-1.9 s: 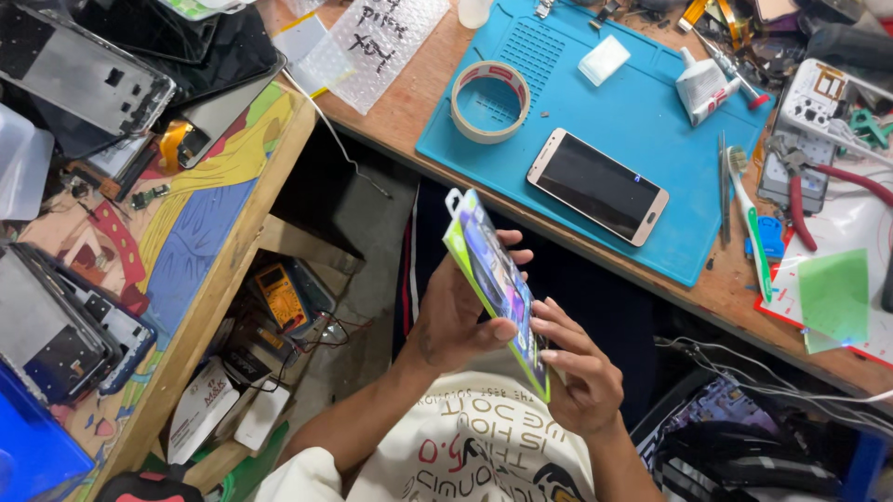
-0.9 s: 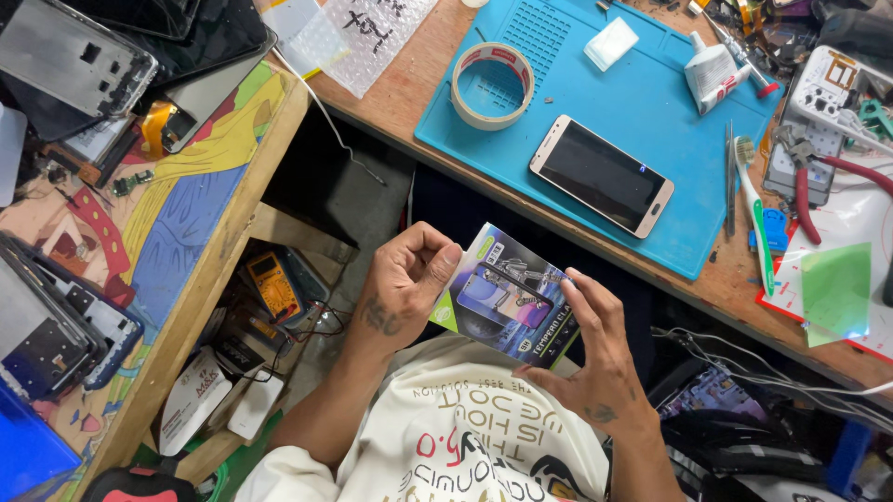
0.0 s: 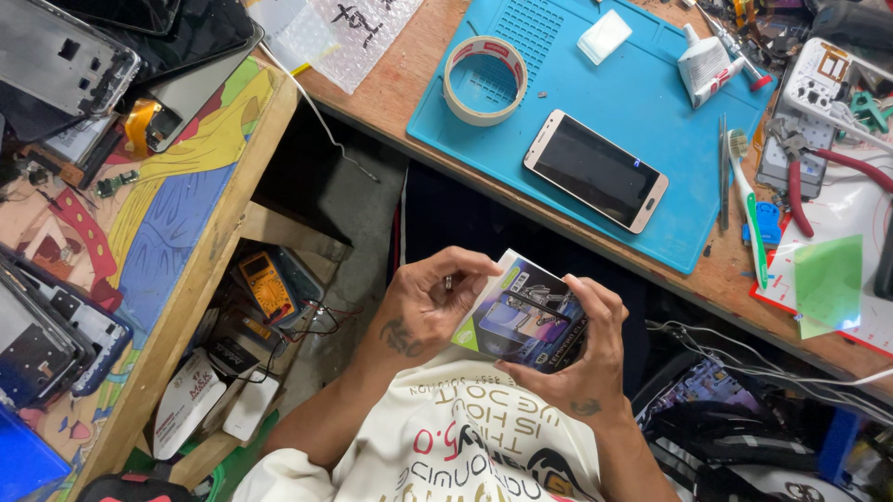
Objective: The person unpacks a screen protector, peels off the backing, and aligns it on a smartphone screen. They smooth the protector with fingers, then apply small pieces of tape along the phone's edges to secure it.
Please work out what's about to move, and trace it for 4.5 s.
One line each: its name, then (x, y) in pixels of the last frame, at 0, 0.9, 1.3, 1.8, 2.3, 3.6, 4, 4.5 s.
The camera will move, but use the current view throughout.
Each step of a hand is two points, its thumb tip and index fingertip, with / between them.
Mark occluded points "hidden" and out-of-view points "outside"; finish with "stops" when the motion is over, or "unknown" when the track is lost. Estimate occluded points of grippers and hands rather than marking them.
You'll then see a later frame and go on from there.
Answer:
screen protector retail box: (522, 315) (517, 325) (498, 336) (496, 353) (495, 356) (493, 363) (468, 344) (342, 301)
white paper sleeve: hidden hidden hidden (493, 316) (495, 317) (551, 262) (690, 252) (666, 291)
left hand: (484, 284)/(497, 272) (485, 299)/(501, 267) (468, 297)/(494, 273) (475, 309)/(503, 295) (493, 328)/(511, 303) (503, 331)/(517, 315) (454, 292)/(472, 283) (286, 296)/(281, 269)
right hand: (499, 367)/(570, 281) (476, 354)/(537, 290) (516, 318)/(519, 287) (509, 352)/(505, 342) (518, 330)/(517, 311) (611, 218)/(624, 221) (788, 202)/(808, 219) (764, 251)/(779, 264)

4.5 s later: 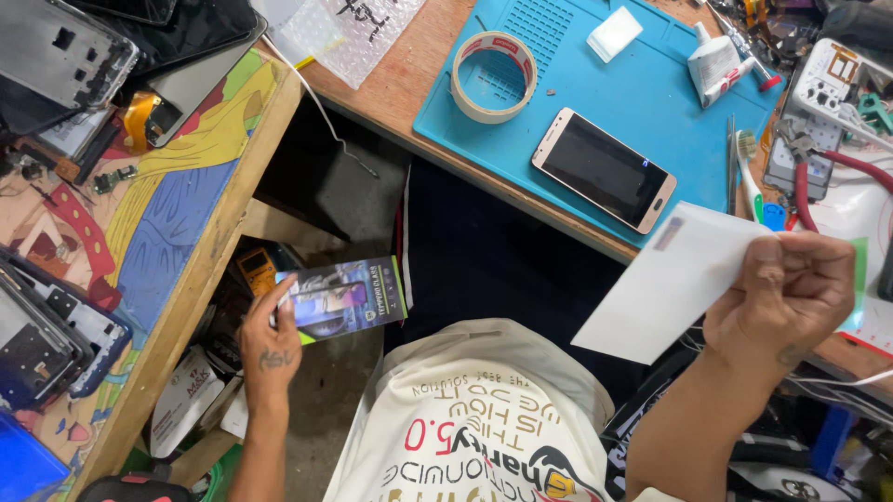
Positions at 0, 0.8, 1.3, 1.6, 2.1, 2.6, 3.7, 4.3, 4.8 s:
screen protector retail box: (345, 297) (326, 412) hidden hidden hidden hidden hidden hidden hidden
white paper sleeve: (670, 284) (657, 268) (613, 274) (596, 218) (593, 195) (618, 247) (459, 188) (325, 330) hidden
clear glass screen protector: hidden hidden hidden hidden hidden (633, 169) (880, 105) (724, 125) (717, 138)
left hand: (288, 293)/(284, 266) (296, 418)/(259, 409) (547, 298)/(545, 250) (599, 184)/(601, 188) (604, 174)/(599, 184) (626, 247)/(622, 236) (456, 182)/(457, 174) (333, 315)/(320, 301) (416, 233)/(413, 223)
right hand: (769, 243)/(783, 257) (749, 227)/(766, 233) (687, 213)/(703, 218) (664, 245)/(693, 216) (592, 283)/(650, 256) (700, 280)/(705, 225) (859, 147)/(843, 168) (750, 95)/(753, 72) (750, 109)/(738, 82)

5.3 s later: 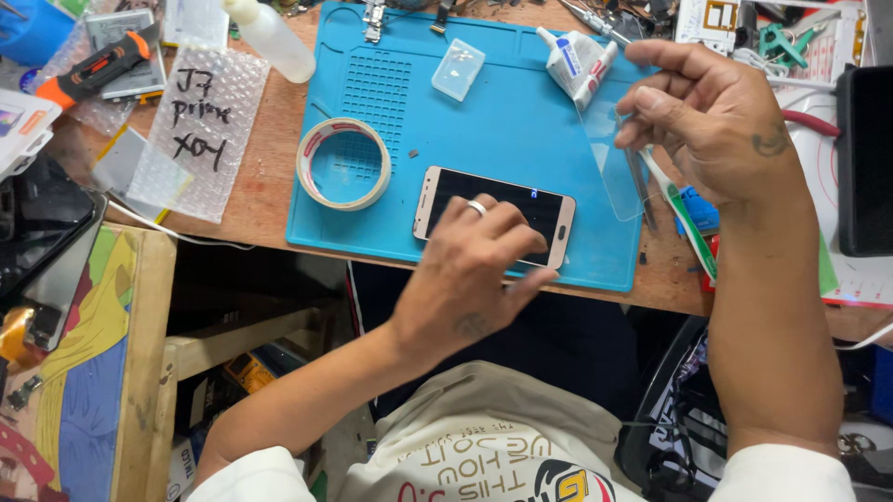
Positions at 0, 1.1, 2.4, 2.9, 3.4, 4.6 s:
clear glass screen protector: (607, 132) (509, 106) (461, 89) (457, 87) (468, 84) (468, 84)
thin clear phone screen film: hidden hidden hidden (515, 234) (514, 217) (468, 211)
left hand: (550, 276)/(534, 254) (568, 267)/(549, 261) (549, 239)/(533, 245) (532, 220)/(518, 223) (513, 194)/(499, 200) (434, 192)/(419, 205)
right hand: (644, 97)/(633, 55) (532, 61)/(526, 13) (477, 47)/(473, 10) (485, 40)/(480, 8) (600, 132)/(596, 71) (542, 264)/(564, 176)

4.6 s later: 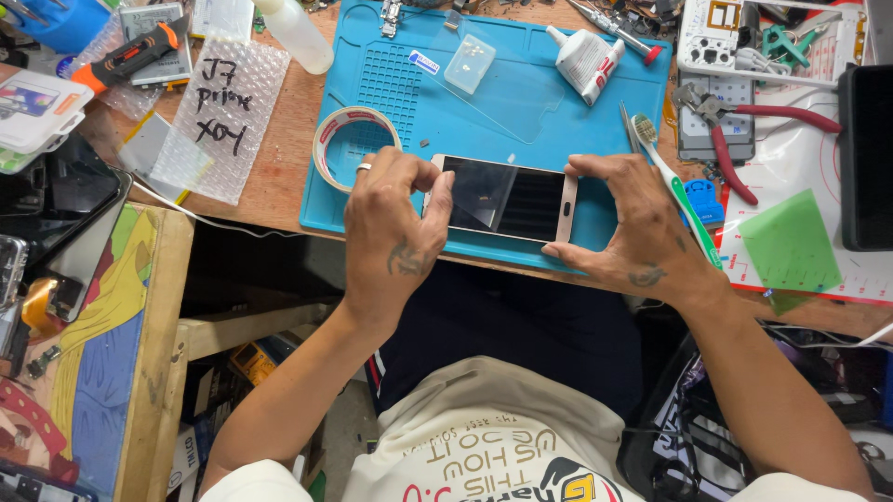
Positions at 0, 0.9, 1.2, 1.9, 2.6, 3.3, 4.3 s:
thin clear phone screen film: (481, 194) (378, 185) (364, 209) (364, 221) (324, 267) (314, 329) hidden
left hand: (449, 175)/(435, 189) (311, 200)/(306, 215) (312, 229)/(310, 242) (310, 260)/(307, 271) (276, 330)/(275, 332) (269, 366)/(276, 374) (342, 339)/(339, 328)
right hand: (552, 249)/(574, 161) (554, 255)/(570, 153) (511, 197)/(503, 139) (439, 148)/(427, 164) (403, 194)/(369, 188) (522, 103)/(533, 57) (499, 75)/(509, 37)

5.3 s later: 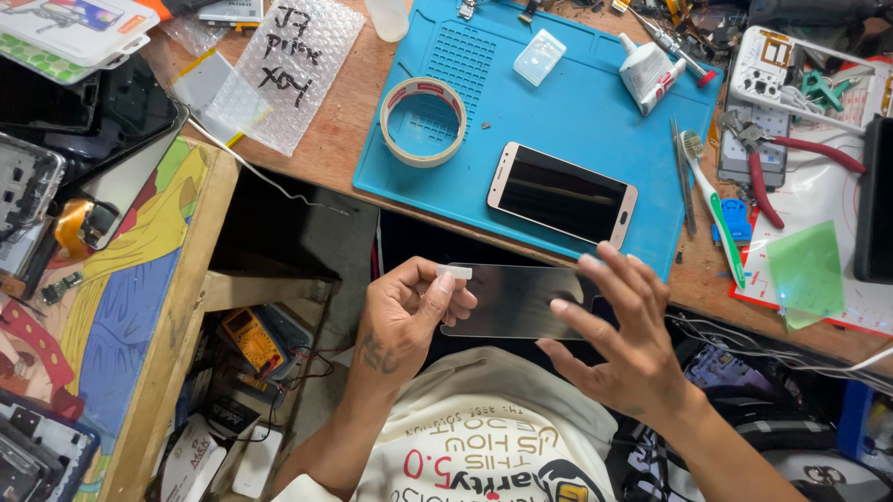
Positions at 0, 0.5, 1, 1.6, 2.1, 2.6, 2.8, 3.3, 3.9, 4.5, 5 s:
clear glass screen protector: (519, 301) (519, 309) (530, 323) (611, 313) (645, 347) (647, 298) (625, 232) (595, 178) (591, 181) (583, 186) (581, 186)
clear backing film with pull tab: (519, 301) (521, 309) (525, 320) (554, 324) (490, 333) (480, 326) stops
left hand: (450, 277)/(463, 282) (450, 276)/(460, 285) (504, 290)/(517, 300) (506, 327)/(503, 334) (428, 343)/(423, 351) (388, 314)/(397, 302) (394, 283)/(394, 268) (573, 264)/(586, 142) (544, 243)/(566, 153) (540, 239)/(555, 155) (544, 240)/(553, 158)
right hand: (542, 340)/(556, 306) (553, 347)/(575, 294) (523, 371)/(546, 294) (553, 371)/(569, 273) (569, 379)/(608, 288) (621, 349)/(701, 265) (631, 304)/(723, 225) (616, 257)/(673, 158) (599, 269)/(664, 162) (622, 286)/(698, 196) (620, 288)/(690, 202)

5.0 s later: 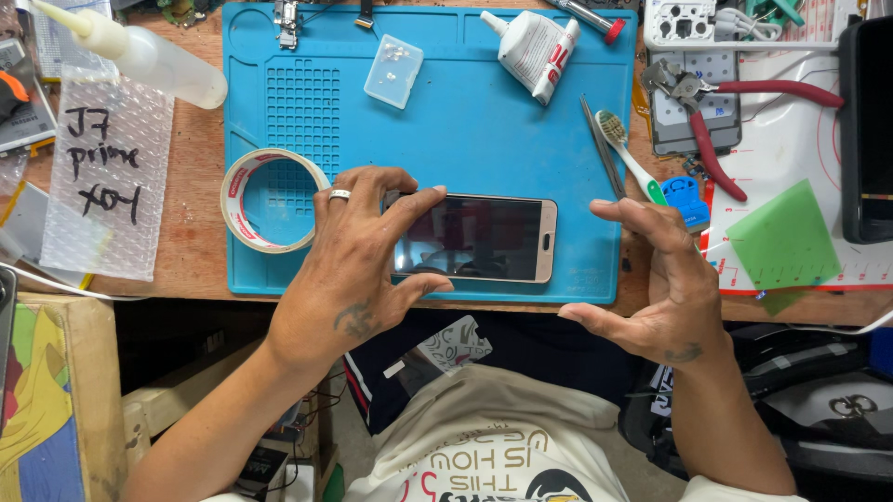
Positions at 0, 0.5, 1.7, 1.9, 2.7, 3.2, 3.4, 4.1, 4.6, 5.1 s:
right hand: (565, 314)/(624, 205) (561, 316)/(614, 208) (553, 316)/(588, 229) (550, 316)/(583, 232) (550, 316)/(581, 233) (551, 316)/(581, 232) (552, 316)/(582, 232) (545, 308)/(575, 224) (543, 307)/(574, 224) (545, 296)/(564, 229)

